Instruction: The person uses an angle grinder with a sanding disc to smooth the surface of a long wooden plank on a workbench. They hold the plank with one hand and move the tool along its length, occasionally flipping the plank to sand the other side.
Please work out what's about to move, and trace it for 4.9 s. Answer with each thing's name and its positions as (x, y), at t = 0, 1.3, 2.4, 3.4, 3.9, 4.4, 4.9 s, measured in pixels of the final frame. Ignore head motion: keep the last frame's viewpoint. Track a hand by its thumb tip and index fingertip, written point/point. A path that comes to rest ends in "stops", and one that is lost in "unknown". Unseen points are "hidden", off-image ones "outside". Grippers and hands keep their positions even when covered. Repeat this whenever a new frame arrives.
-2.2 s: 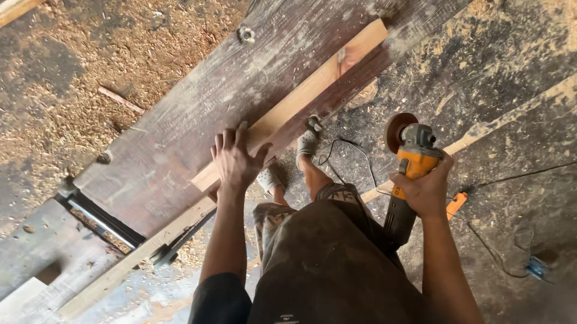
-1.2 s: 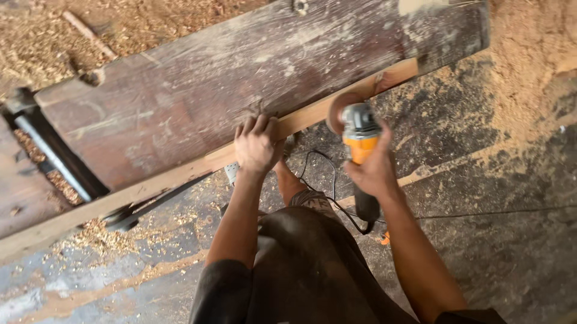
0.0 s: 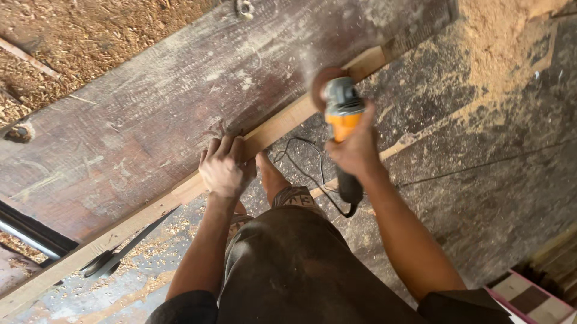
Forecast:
orange and black angle grinder: (344, 128) (374, 156) (395, 96) (393, 86) (374, 115) (315, 137) (263, 177)
long pale wooden plank with a knot: (282, 123) (280, 116) (281, 121) (294, 113) (280, 123) (280, 119) (275, 115)
left hand: (250, 152)/(241, 141) (364, 206)/(343, 173) (214, 147)/(218, 154) (211, 148)/(215, 159) (208, 151)/(212, 163) (213, 146)/(216, 158) (179, 160)/(181, 166)
right hand: (331, 141)/(365, 97) (375, 152)/(396, 135) (376, 103)/(421, 74) (371, 91)/(419, 62) (356, 126)/(393, 90) (305, 151)/(335, 111) (256, 191)/(274, 144)

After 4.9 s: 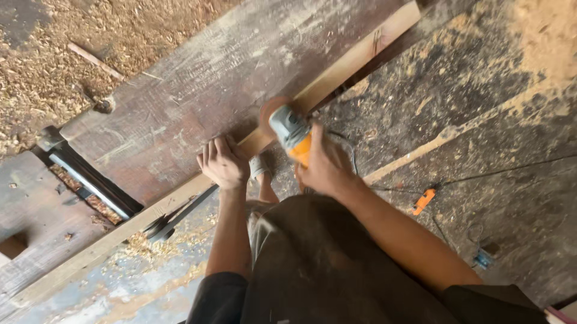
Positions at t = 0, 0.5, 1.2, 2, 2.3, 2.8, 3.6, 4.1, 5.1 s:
orange and black angle grinder: (303, 150) (376, 98) (372, 79) (387, 74) (429, 14) (429, 140) (461, 112) (457, 107) (356, 124)
long pale wooden plank with a knot: (314, 93) (308, 98) (309, 87) (312, 81) (318, 73) (295, 82) (319, 72) (308, 76) (314, 100)
left hand: (227, 134)/(228, 141) (235, 136)/(235, 147) (235, 137)/(237, 147) (234, 136)/(233, 144) (225, 136)/(230, 152) (325, 73)/(310, 38) (300, 72)/(302, 84) (304, 81)/(306, 98) (293, 120)/(279, 100)
right hand: (296, 164)/(314, 118) (361, 115)/(394, 69) (359, 98)/(395, 54) (375, 91)/(408, 44) (409, 29)/outside (416, 141)/(429, 122) (453, 118)/(463, 93) (446, 112)/(455, 86) (354, 136)/(372, 89)

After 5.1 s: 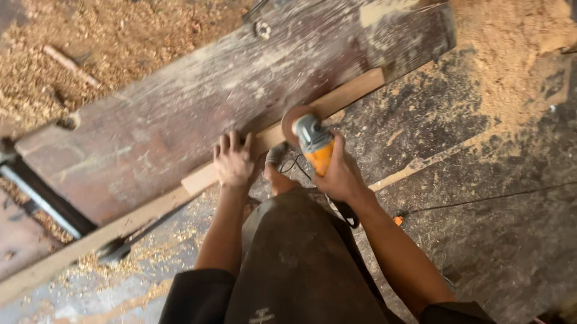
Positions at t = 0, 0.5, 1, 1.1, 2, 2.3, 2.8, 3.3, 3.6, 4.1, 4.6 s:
orange and black angle grinder: (320, 158) (391, 123) (332, 139) (315, 150) (306, 152) (374, 120) (393, 165) (372, 188) (369, 185) (364, 181) (364, 169)
long pale wooden plank with a knot: (285, 131) (284, 133) (284, 131) (283, 131) (284, 129) (281, 130) (280, 113) (278, 99) (276, 94) (263, 85) (295, 116)
left hand: (263, 148)/(250, 129) (261, 154)/(249, 143) (260, 156)/(247, 140) (257, 156)/(246, 143) (255, 156)/(245, 146) (250, 150)/(242, 148) (250, 127)/(232, 117) (246, 125)/(236, 115) (250, 129)/(230, 108) (243, 123)/(211, 97) (256, 143)/(251, 129)
right hand: (318, 169)/(335, 128) (375, 128)/(410, 96) (321, 150)/(350, 115) (309, 161)/(333, 122) (302, 165)/(324, 125) (356, 127)/(395, 90) (375, 165)/(409, 148) (357, 191)/(387, 176) (355, 190)/(384, 171) (350, 189)/(377, 167) (352, 178)/(384, 148)

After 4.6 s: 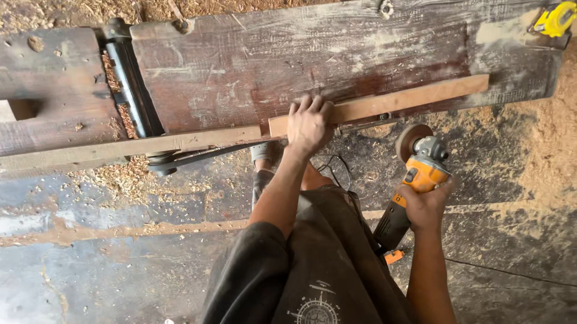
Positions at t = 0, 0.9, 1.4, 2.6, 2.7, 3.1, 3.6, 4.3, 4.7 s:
orange and black angle grinder: (418, 182) (416, 153) (490, 121) (443, 136) (463, 132) (430, 140) (402, 144) (418, 123) (422, 135)
long pale wooden plank with a knot: (380, 104) (363, 112) (366, 112) (360, 113) (363, 112) (369, 109) (361, 112) stops
left hand: (329, 117)/(331, 102) (315, 124)/(313, 117) (311, 128)/(313, 116) (294, 127)/(294, 123) (303, 128)/(295, 122) (309, 128)/(298, 118) (297, 120)/(288, 125) (303, 126)/(292, 119) (294, 123)/(287, 121)
right hand: (404, 186)/(446, 169) (402, 159)/(441, 128) (470, 119)/(518, 101) (427, 142)/(469, 121) (446, 134)/(494, 115) (406, 143)/(474, 124) (387, 156)/(428, 128) (395, 130)/(457, 109) (403, 146)/(447, 123)

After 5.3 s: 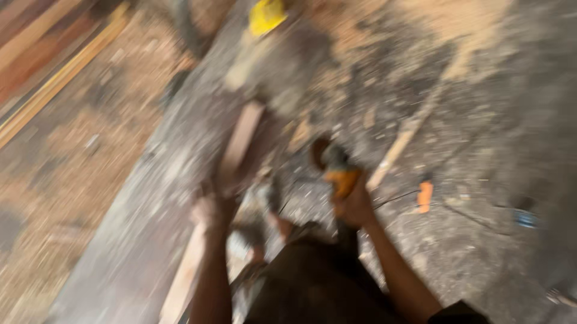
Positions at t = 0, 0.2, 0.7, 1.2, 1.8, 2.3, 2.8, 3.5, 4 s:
orange and black angle grinder: (343, 184) (368, 180) (366, 161) (361, 142) (354, 144) (332, 160) (266, 207) (287, 125) (261, 196)
long pale wooden plank with a knot: (215, 202) (198, 167) (216, 193) (233, 187) (220, 196) (216, 202) (231, 195) (233, 190) (227, 198)
left hand: (235, 193)/(203, 184) (219, 158)/(193, 149) (202, 181)/(212, 182) (191, 203)/(212, 201) (190, 208)/(212, 211) (234, 214)/(199, 217) (213, 225)/(205, 220) (219, 227)/(208, 231) (219, 224)/(203, 236)
right hand: (328, 191)/(352, 159) (353, 189)/(383, 162) (352, 162)/(363, 136) (353, 151)/(368, 122) (345, 152)/(359, 122) (324, 172)/(335, 138) (273, 214)/(259, 176) (276, 139)/(288, 99) (259, 212)/(259, 170)

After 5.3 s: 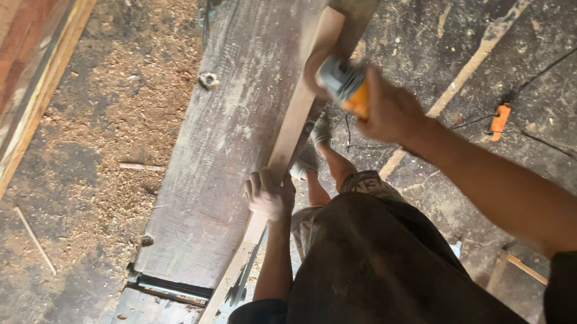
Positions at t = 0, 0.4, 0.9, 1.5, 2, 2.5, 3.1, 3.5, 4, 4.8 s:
orange and black angle grinder: (359, 100) (348, 82) (355, 102) (373, 35) (387, 30) (422, 126) (396, 159) (361, 172) (338, 181) (449, 35)
left hand: (278, 168)/(268, 174) (278, 167)/(269, 175) (281, 164)/(267, 171) (279, 167)/(269, 171) (278, 166)/(270, 174) (287, 162)/(271, 153) (270, 177)/(259, 175) (291, 187)/(264, 178) (289, 190)/(260, 180) (275, 180)/(253, 179)
right hand: (356, 122)/(366, 65) (339, 102)/(363, 36) (347, 122)/(368, 69) (354, 52)/outside (370, 49)/outside (407, 137)/(434, 101) (382, 172)/(406, 134) (354, 184)/(366, 140) (341, 188)/(335, 150) (426, 60)/outside

